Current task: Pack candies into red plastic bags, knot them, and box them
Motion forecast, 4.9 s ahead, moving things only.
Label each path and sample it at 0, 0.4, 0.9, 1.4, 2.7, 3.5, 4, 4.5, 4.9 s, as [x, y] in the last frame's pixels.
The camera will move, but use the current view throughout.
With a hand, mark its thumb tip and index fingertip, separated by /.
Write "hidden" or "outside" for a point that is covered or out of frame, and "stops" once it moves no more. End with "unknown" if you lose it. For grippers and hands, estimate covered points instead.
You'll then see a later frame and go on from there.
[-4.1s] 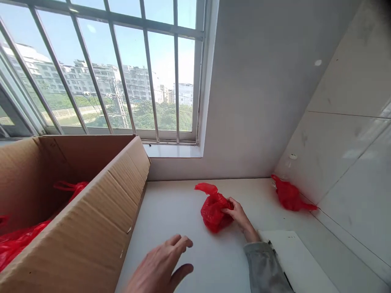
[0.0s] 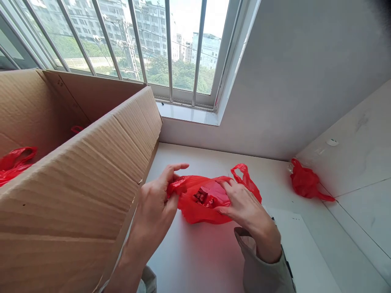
red plastic bag: [209, 200] [214, 196] [215, 197] [214, 192] [218, 189] [215, 188] [214, 190] [214, 188] [213, 185]
red wrapped candies: [205, 198] [205, 198] [205, 198] [205, 198] [205, 198] [200, 193] [199, 197] [201, 196] [214, 193]
left hand: [178, 185]/[188, 169] [169, 201]/[195, 192] [198, 200]/[202, 206] [166, 191]/[183, 177] [177, 199]/[182, 201] [182, 206]/[196, 204] [184, 207]/[200, 198] [191, 202]/[205, 188] [205, 198]/[219, 190]
right hand: [218, 204]/[214, 185] [219, 214]/[214, 180] [209, 224]/[205, 188] [231, 211]/[222, 185] [230, 209]/[226, 196] [212, 199]/[207, 196] [206, 201]/[201, 193] [203, 199]/[199, 196] [213, 195]/[211, 196]

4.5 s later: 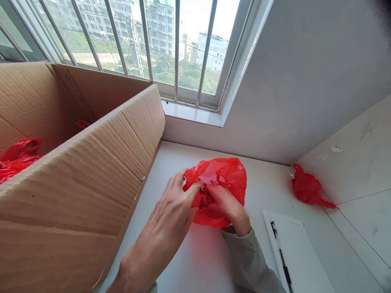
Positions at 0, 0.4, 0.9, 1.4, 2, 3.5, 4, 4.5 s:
red wrapped candies: [205, 196] [222, 193] [220, 196] [220, 192] [219, 191] [206, 196] stops
left hand: [194, 201]/[208, 188] [208, 198]/[224, 191] [204, 193]/[206, 203] [209, 200]/[210, 190] [200, 196]/[204, 202] [183, 199]/[201, 181] [184, 203]/[203, 184] [180, 208]/[201, 185]
right hand: [205, 199]/[200, 195] [214, 195]/[213, 196] [213, 204]/[210, 197] [212, 198]/[211, 192] [217, 194]/[216, 188] [213, 189]/[212, 191] [220, 188]/[217, 194] [219, 187]/[214, 189]

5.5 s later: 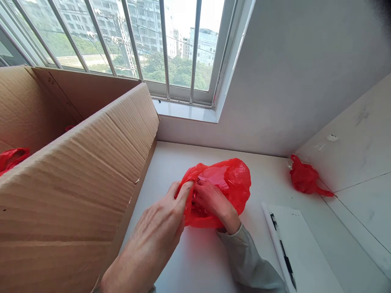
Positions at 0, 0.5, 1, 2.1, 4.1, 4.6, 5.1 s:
red plastic bag: [218, 190] [215, 191] [214, 192] [213, 191] [200, 210] [215, 209] [214, 185]
red wrapped candies: [199, 205] [197, 198] [195, 190] [202, 208] stops
left hand: [181, 211]/[194, 189] [178, 205]/[196, 180] [175, 206]/[188, 183] [184, 191]/[191, 186] unknown

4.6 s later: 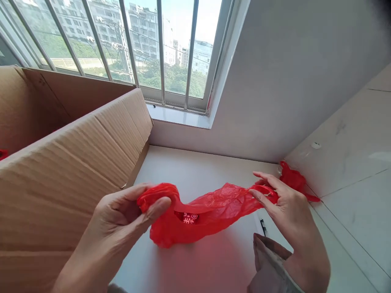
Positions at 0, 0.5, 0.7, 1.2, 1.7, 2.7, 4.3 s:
red plastic bag: [202, 216] [203, 192] [206, 188] [203, 192] [207, 196] [213, 208] [214, 202]
right hand: [254, 188]/[251, 176] [258, 166]/[256, 167] [259, 170]/[261, 164] [241, 176]/[239, 178] [250, 183]/[250, 175] unknown

